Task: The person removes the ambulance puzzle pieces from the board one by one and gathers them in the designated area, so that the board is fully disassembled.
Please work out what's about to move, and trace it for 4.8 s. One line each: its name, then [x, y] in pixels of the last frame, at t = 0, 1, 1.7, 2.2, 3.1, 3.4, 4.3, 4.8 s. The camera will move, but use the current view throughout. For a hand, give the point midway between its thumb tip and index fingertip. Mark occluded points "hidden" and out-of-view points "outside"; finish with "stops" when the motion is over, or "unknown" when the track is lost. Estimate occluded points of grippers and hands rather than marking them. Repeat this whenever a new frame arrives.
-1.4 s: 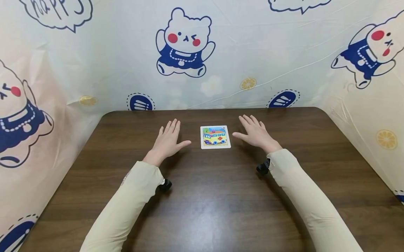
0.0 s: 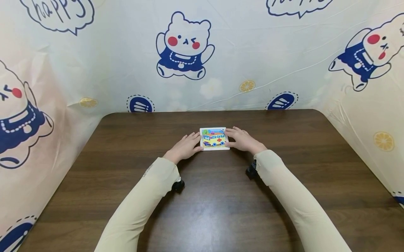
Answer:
white ambulance puzzle board: [215, 139] [214, 142] [214, 152] [214, 159] stops
green corner puzzle piece: [206, 132] [205, 136] [205, 145] [204, 151] stops
blue and pink edge puzzle piece: [214, 132] [213, 135] [213, 144] [213, 150] stops
blue corner puzzle piece: [222, 132] [222, 135] [221, 144] [222, 150] stops
ambulance windshield puzzle piece: [206, 138] [206, 141] [206, 151] [205, 158] stops
right hand: [219, 139] [219, 143] [220, 154] [220, 162] [216, 161] [207, 156] [200, 154] [200, 154]

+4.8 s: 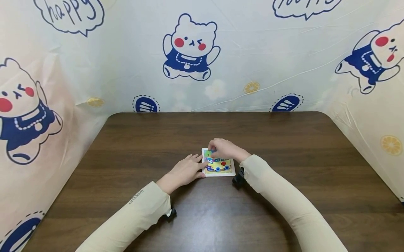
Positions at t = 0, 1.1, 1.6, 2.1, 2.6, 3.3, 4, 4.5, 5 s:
green corner puzzle piece: [208, 153] [208, 152] [216, 148] [228, 145] [237, 149] [239, 152] stops
right hand: [204, 154] [204, 151] [213, 146] [225, 144] [233, 147] [235, 150] [236, 150] [235, 149] [227, 145]

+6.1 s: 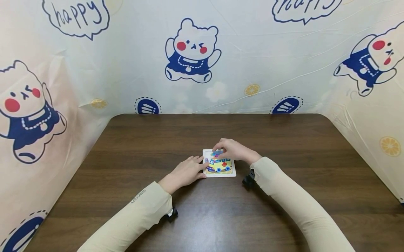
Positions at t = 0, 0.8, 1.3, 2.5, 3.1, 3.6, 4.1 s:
blue and pink edge puzzle piece: [217, 153] [217, 153] [217, 153] [220, 148] [230, 145] [241, 146] [249, 150]
right hand: [209, 156] [207, 157] [209, 155] [215, 151] [225, 148] [236, 148] [245, 151]

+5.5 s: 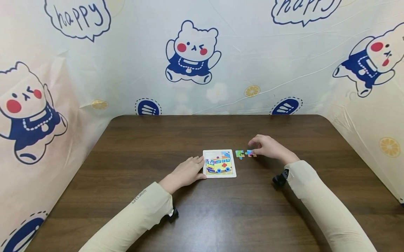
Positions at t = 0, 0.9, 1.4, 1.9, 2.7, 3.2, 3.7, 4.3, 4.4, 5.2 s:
blue corner puzzle piece: [227, 155] [227, 155] [227, 156] [228, 156] [227, 155] [228, 154] [227, 152] [243, 143] [246, 143] [263, 151]
right hand: [244, 149] [224, 154] [219, 161] [218, 161] [218, 161] [219, 160] [219, 154] [237, 144] [240, 143] [258, 152]

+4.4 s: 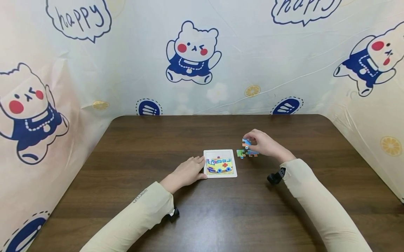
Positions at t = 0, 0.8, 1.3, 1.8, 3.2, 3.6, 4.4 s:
blue corner puzzle piece: [246, 143] [263, 150] stops
right hand: [241, 143] [258, 152] [258, 153] [258, 153] [241, 140] [230, 142] [211, 156]

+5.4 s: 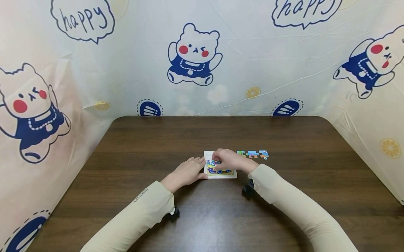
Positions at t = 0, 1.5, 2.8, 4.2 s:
ambulance windshield puzzle piece: [211, 162] [211, 162] [223, 156] [244, 165]
right hand: [207, 166] [208, 162] [220, 156] [242, 165]

